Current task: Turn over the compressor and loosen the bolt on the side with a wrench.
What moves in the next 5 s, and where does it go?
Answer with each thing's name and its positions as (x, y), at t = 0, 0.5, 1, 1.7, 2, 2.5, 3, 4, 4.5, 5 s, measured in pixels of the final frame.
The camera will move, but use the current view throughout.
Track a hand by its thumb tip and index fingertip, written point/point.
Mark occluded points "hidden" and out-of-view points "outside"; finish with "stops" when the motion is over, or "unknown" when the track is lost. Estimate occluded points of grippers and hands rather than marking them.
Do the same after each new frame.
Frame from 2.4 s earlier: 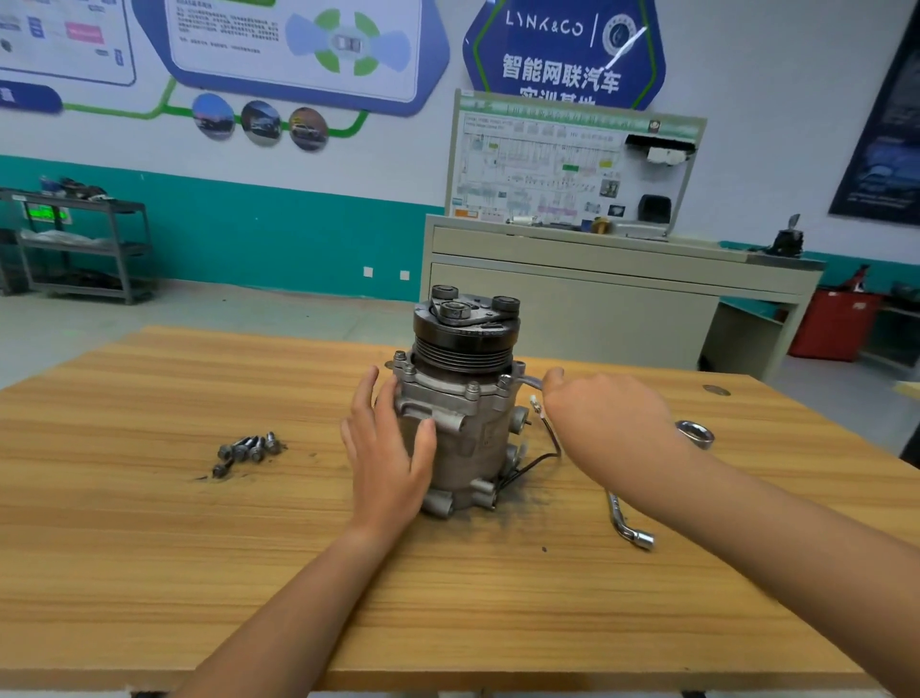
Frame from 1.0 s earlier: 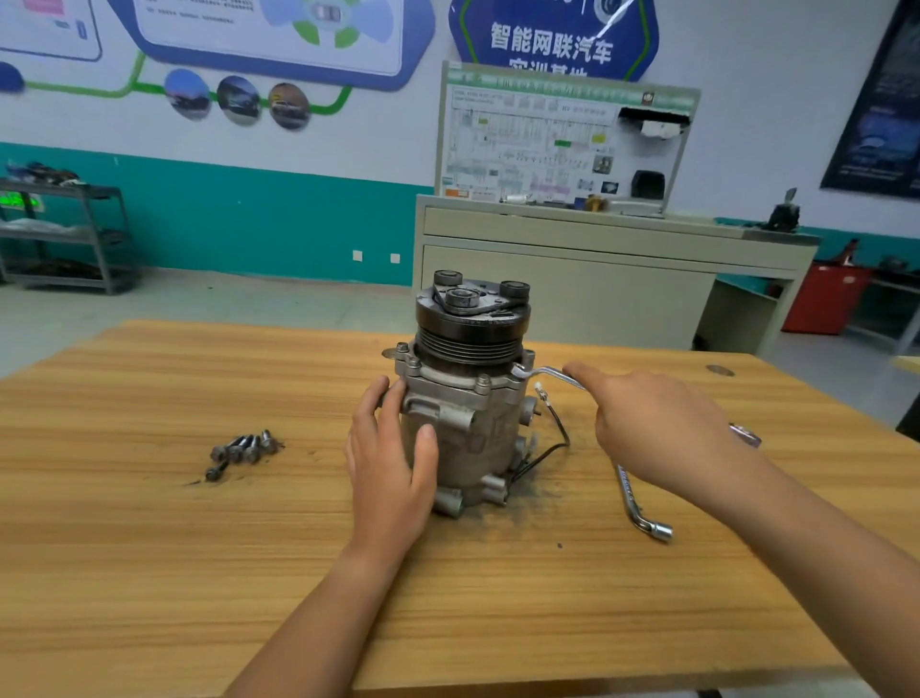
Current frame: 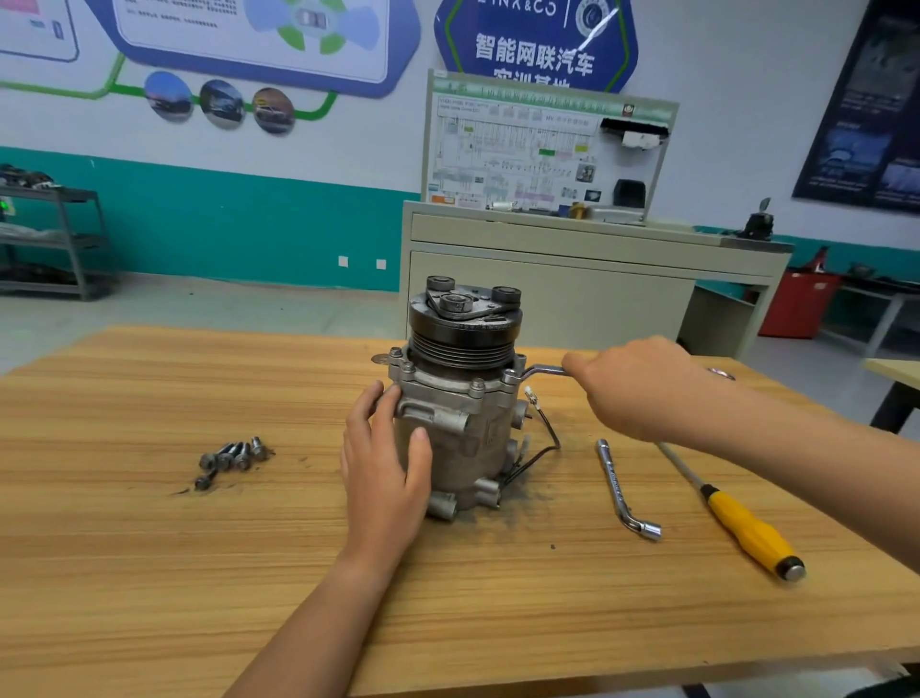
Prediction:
silver offset ring wrench: (555, 371) (536, 341) (553, 383) (550, 375) (541, 372) (536, 370) (541, 373) (554, 361) (588, 306) (559, 380)
left hand: (418, 425)/(395, 381) (412, 424)/(396, 382) (416, 424)/(398, 381) (414, 423)/(397, 380) (415, 423)/(397, 380) (439, 424)/(422, 379) (512, 395)/(506, 372) (420, 406)/(382, 369) (420, 412)/(387, 373) (423, 417)/(397, 379)
right hand: (585, 370)/(563, 359) (557, 343)/(540, 323) (568, 398)/(562, 396) (579, 386)/(566, 383) (594, 384)/(569, 372) (583, 381)/(559, 368) (572, 376)/(563, 372) (582, 356)/(563, 343) (570, 333)/(564, 303) (608, 398)/(571, 366)

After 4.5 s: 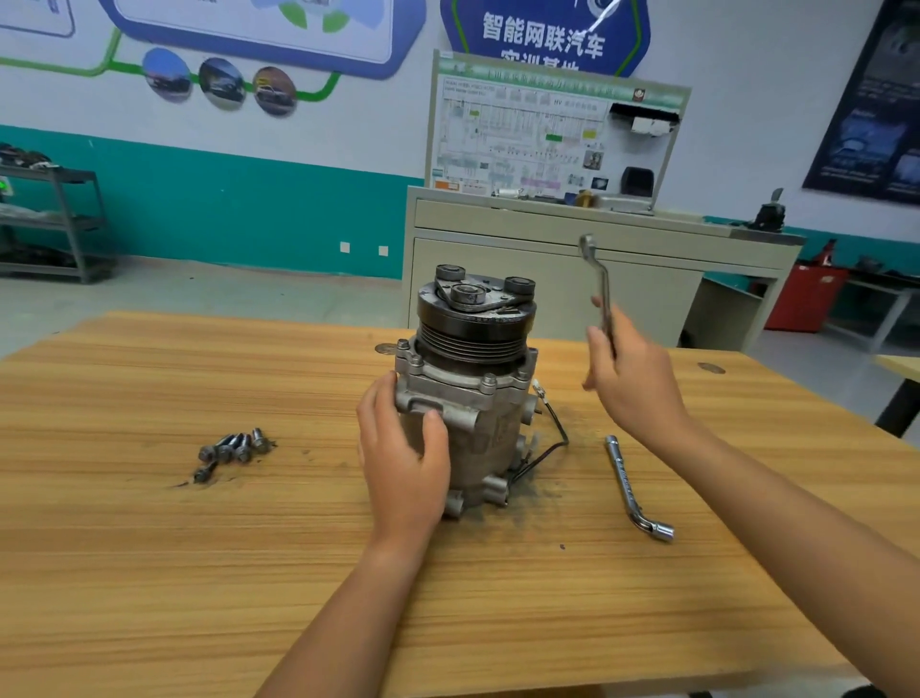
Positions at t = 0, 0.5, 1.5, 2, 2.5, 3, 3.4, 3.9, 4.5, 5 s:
silver offset ring wrench: (605, 299) (574, 377) (543, 341) (596, 366) (556, 368) (536, 341) (615, 282) (555, 369) (551, 345) (620, 298)
right hand: (586, 327)/(580, 295) (627, 397)/(587, 362) (554, 325)/(528, 291) (621, 386)/(586, 348) (584, 387)/(572, 377) (558, 333)/(534, 318) (609, 313)/(603, 284) (601, 388)/(570, 366) (595, 339)/(573, 329) (606, 323)/(599, 308)

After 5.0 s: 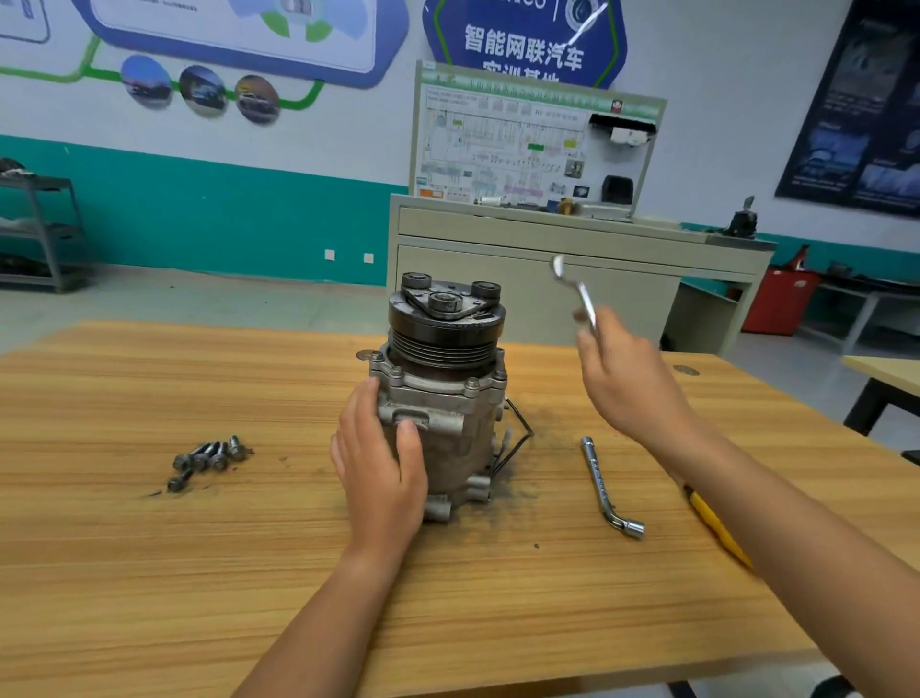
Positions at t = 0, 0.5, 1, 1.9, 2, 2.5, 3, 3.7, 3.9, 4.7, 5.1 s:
silver offset ring wrench: (586, 302) (530, 370) (527, 346) (528, 372) (526, 371) (530, 355) (568, 294) (554, 386) (538, 374) (528, 348) (545, 319)
right hand: (573, 327)/(567, 312) (578, 383)/(557, 373) (559, 339)/(530, 321) (587, 397)/(539, 348) (582, 393)/(538, 344) (558, 345)/(547, 342) (551, 316)/(548, 276) (563, 395)/(542, 360) (582, 399)/(541, 348) (556, 341)/(538, 328) (534, 325)/(532, 319)

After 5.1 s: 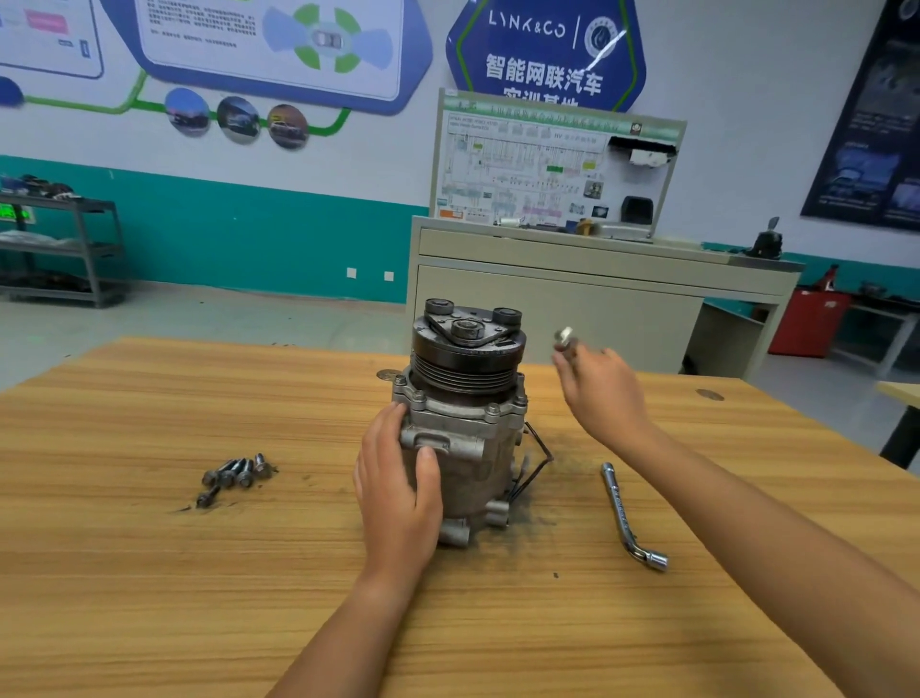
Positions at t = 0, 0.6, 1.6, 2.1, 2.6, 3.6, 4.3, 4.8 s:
silver offset ring wrench: (566, 345) (563, 397) (574, 390) (588, 334) (573, 408) (556, 378) (588, 305) (566, 398)
right hand: (556, 351)/(553, 344) (620, 426)/(568, 367) (599, 386)/(601, 387) (577, 353)/(576, 351) (578, 416)/(563, 392) (596, 375)/(571, 361) (607, 333)/(601, 319) (607, 410)/(586, 402)

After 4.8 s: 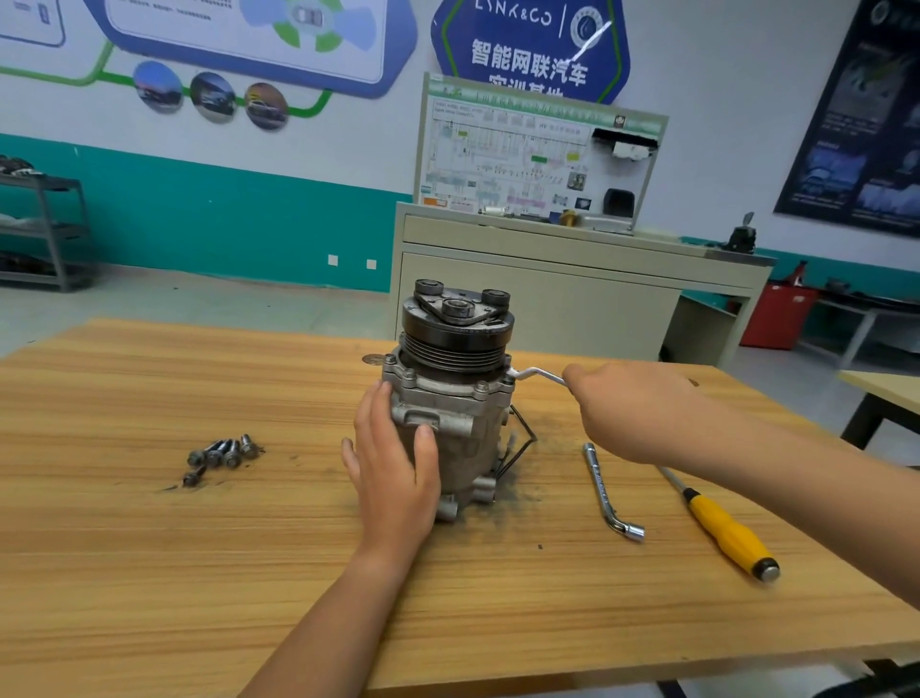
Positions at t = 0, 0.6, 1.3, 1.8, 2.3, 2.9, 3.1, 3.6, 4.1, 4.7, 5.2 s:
silver offset ring wrench: (552, 377) (536, 373) (526, 354) (555, 351) (536, 371) (534, 368) (540, 367) (536, 371) (523, 348) (563, 391) (557, 385)
right hand: (591, 388)/(571, 381) (578, 387)/(574, 387) (551, 349)/(535, 341) (583, 371)/(571, 366) (581, 391)/(559, 374) (578, 379)/(565, 370) (567, 368)/(559, 364) (577, 380)/(569, 379) (544, 341)/(519, 321) (580, 400)/(569, 391) (568, 398)/(560, 397)

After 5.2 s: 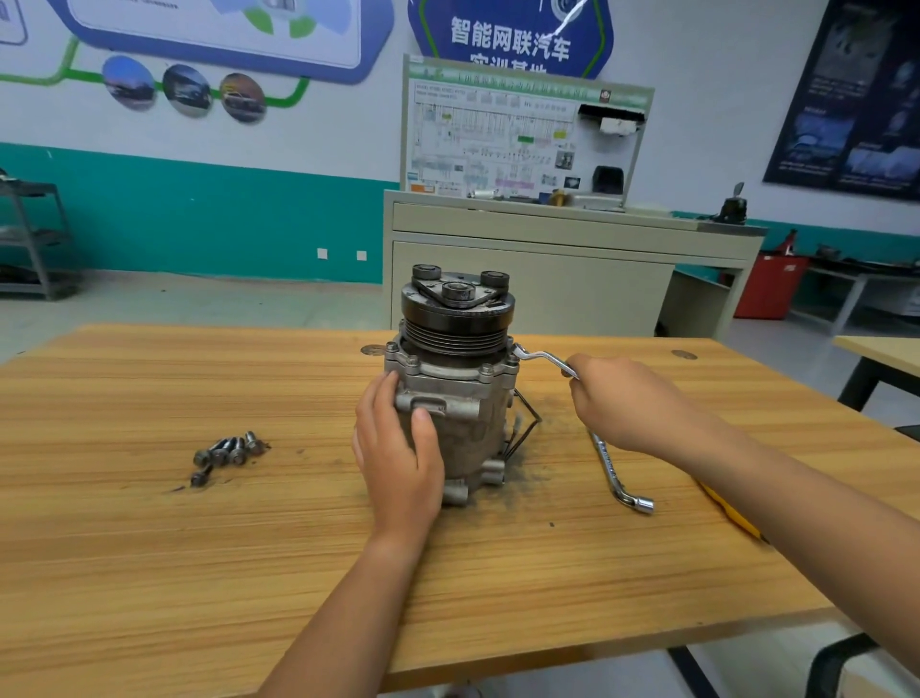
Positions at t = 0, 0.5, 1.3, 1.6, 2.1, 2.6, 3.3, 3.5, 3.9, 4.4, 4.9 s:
silver offset ring wrench: (561, 364) (540, 349) (538, 345) (537, 344) (540, 345) (534, 349) (543, 348) (541, 348) (542, 353) (533, 350) (547, 336)
right hand: (573, 376)/(564, 376) (576, 368)/(566, 365) (585, 352)/(565, 351) (585, 358)/(562, 352) (583, 359)/(569, 357) (588, 356)/(568, 347) (569, 366)/(564, 356) (560, 370)/(563, 363) (551, 366)/(555, 358) (573, 363)/(561, 352) (589, 333)/(560, 318)

